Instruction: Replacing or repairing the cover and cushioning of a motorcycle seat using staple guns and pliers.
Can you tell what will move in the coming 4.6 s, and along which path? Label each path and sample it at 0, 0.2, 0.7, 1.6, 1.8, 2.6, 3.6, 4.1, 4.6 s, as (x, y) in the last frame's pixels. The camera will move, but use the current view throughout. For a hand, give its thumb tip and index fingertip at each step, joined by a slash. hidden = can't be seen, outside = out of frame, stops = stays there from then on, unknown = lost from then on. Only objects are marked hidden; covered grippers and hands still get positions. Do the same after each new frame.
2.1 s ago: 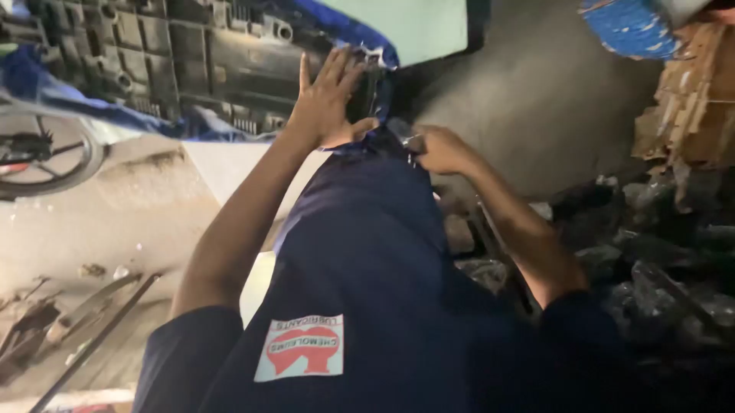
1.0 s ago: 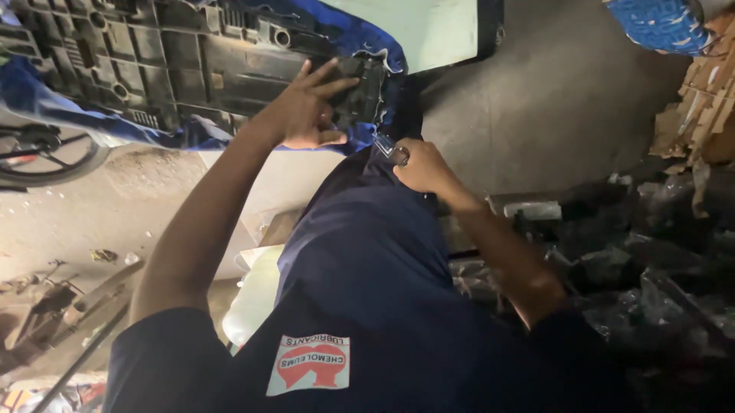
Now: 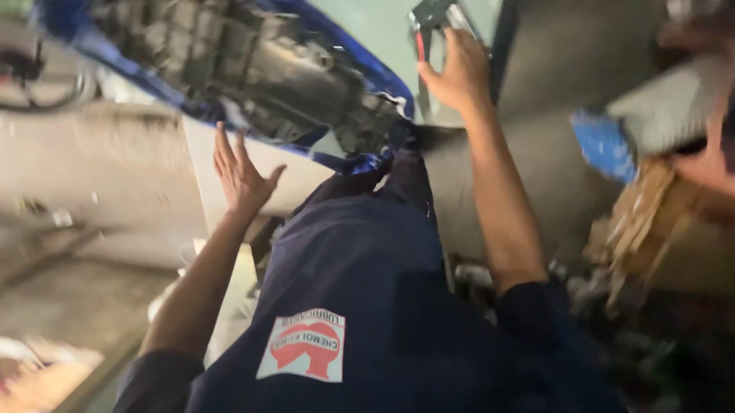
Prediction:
motorcycle seat with blue camouflage cover: (230, 63) (230, 63) (229, 66) (120, 95) (173, 99) (243, 98) (264, 98) (283, 89) (275, 95)
metal staple gun with red handle: (446, 25) (433, 9) stops
left hand: (283, 166)/(241, 127) (242, 155)/(235, 156) (217, 110)/(227, 92) (286, 118)/(264, 79) (340, 121)/(317, 60) (389, 92)/(386, 95) (420, 91)/(395, 102) (424, 98)/(381, 96) (420, 96)/(380, 92)
right hand: (420, 67)/(443, 31) (387, 97)/(400, 61) (340, 165)/(339, 131) (344, 137)/(355, 115) (376, 66)/(388, 73) (442, 41)/(456, 21) (433, 121)/(440, 119) (340, 160)/(358, 141) (345, 167)/(370, 133)

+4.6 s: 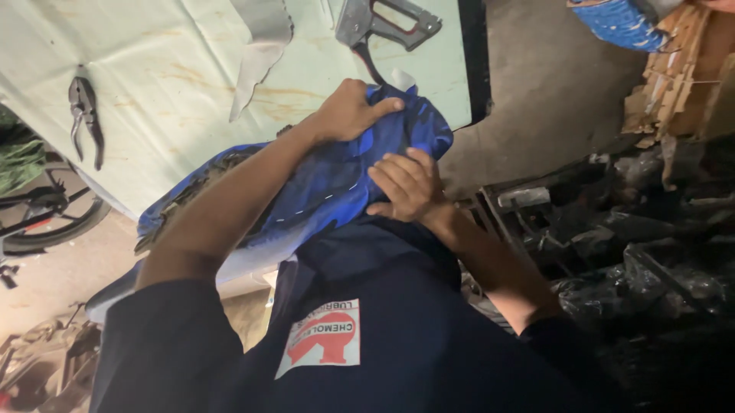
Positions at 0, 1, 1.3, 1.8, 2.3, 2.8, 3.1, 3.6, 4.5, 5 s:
motorcycle seat with blue camouflage cover: (281, 201) (289, 207) (286, 210) (295, 210) (302, 209) (308, 199) (314, 205) (267, 228) (285, 224) (281, 227)
left hand: (404, 105)/(363, 116) (410, 119)/(411, 86) (404, 132)/(408, 105) (397, 148)/(398, 112) (401, 111)/(399, 87) (406, 114)/(410, 84) (400, 109)/(403, 86) (388, 193)/(365, 161) (431, 182)/(382, 149) (428, 175)/(400, 146)
right hand: (366, 209)/(374, 167) (403, 147)/(415, 151) (414, 134)/(424, 139) (405, 140)/(413, 136) (409, 128)/(420, 118) (384, 215)/(411, 184) (372, 220)/(391, 167) (383, 157)/(395, 124) (432, 86)/(439, 80) (431, 74)/(441, 70)

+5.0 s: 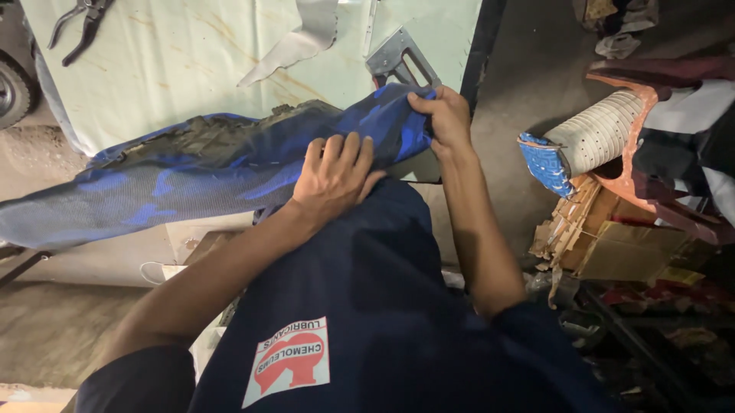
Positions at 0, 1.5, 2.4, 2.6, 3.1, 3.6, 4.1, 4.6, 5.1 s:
motorcycle seat with blue camouflage cover: (224, 172) (208, 158) (154, 153) (150, 160) (150, 160) (155, 146) (156, 168) (165, 179) (196, 189)
left hand: (382, 174)/(367, 138) (227, 123)/(205, 97) (265, 173)/(266, 116) (264, 173)/(265, 122) (290, 172)/(280, 111) (291, 167)/(278, 117) (280, 172)/(302, 121) (283, 170)/(296, 134) (273, 161)/(286, 131)
right hand: (412, 96)/(421, 96) (373, 118)/(381, 140) (245, 145)/(280, 103) (254, 133)/(290, 120) (289, 116)/(299, 126) (269, 153)/(304, 107) (281, 140)/(313, 136) (307, 137)/(327, 130) (309, 226)/(316, 206)

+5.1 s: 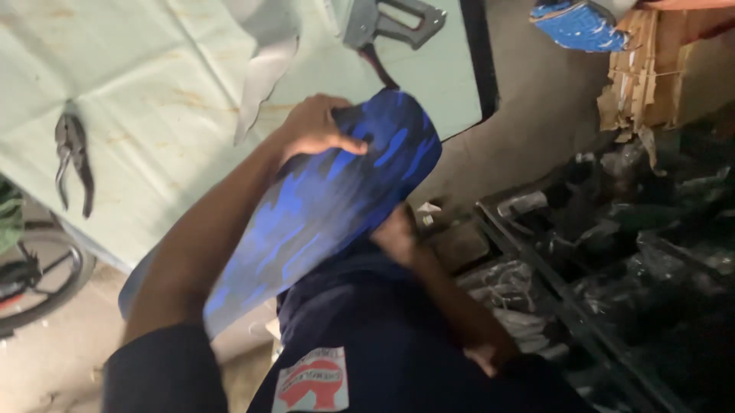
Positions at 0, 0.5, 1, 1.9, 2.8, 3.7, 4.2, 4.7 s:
motorcycle seat with blue camouflage cover: (293, 212) (276, 185) (248, 175) (262, 174) (254, 187) (251, 179) (247, 175) (252, 190)
metal staple gun with red handle: (390, 23) (390, 23) (390, 23) (381, 95) (366, 116) (372, 122) (369, 129) (362, 131)
left hand: (360, 154)/(356, 122) (370, 166)/(347, 142) (357, 136)/(350, 119) (347, 137)/(352, 131) (342, 132)/(345, 124) (357, 146)/(323, 106) (348, 137)/(316, 99) (347, 132)/(323, 104)
right hand: (401, 208)/(395, 189) (343, 153)/(323, 145) (376, 124)/(366, 131) (398, 109)/(392, 102) (376, 128)/(377, 115) (376, 131)/(380, 124) (398, 141)/(381, 126) (378, 137)/(377, 126)

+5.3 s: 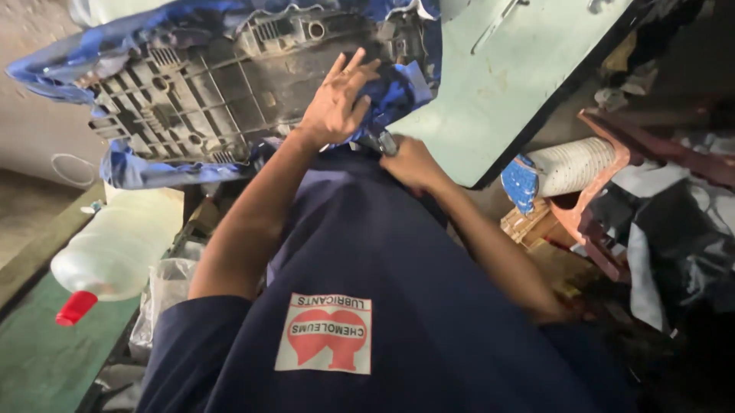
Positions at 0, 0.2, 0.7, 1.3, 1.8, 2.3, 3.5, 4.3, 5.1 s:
motorcycle seat with blue camouflage cover: (235, 89) (233, 93) (223, 76) (226, 65) (263, 46) (243, 30) (215, 113) (190, 87) (184, 94)
metal staple gun with red handle: (386, 143) (385, 133) (412, 139) (419, 158) (496, 88) (470, 101) (361, 127) (367, 132) (376, 150)
left hand: (366, 102)/(375, 74) (370, 103)/(381, 80) (365, 61)/(368, 36) (247, 154)/(234, 141) (230, 130)/(248, 123) outside (302, 133)/(299, 46) (292, 97)/(301, 12) (330, 64)/(332, 19)
right hand: (387, 167)/(388, 156) (376, 150)/(388, 151) (391, 170)/(397, 163) (403, 182)/(413, 188) (483, 109)/(488, 109) (471, 119)/(474, 111) (354, 174)/(352, 149) (331, 171)/(346, 157) (318, 152)/(340, 142)

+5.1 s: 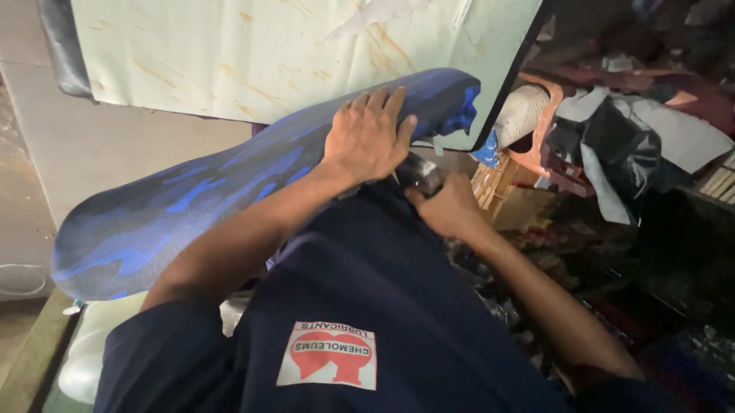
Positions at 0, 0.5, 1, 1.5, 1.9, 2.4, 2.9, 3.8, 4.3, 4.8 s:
motorcycle seat with blue camouflage cover: (264, 178) (244, 137) (248, 99) (326, 102) (326, 102) (265, 111) (205, 119) (280, 83) (297, 91) (295, 141)
metal staple gun with red handle: (419, 174) (444, 170) (468, 110) (473, 92) (473, 92) (473, 92) (473, 92) (463, 78) (459, 41) (353, 208)
left hand: (415, 120)/(400, 83) (431, 114)/(396, 80) (388, 8)/outside (256, 205)/(273, 209) (271, 234)/(289, 216) (210, 264)/(234, 251) (153, 275)/(179, 265) (164, 215)/(185, 202) (247, 212)/(246, 227) (201, 149)/(195, 128)
right hand: (409, 192)/(419, 179) (463, 198)/(460, 193) (474, 132)/(495, 123) (464, 136)/(459, 126) (446, 135)/(446, 145) (326, 196)/(324, 177) (236, 207)/(220, 170) (421, 119)/(449, 101) (425, 65)/(453, 49) (335, 249)/(338, 237)

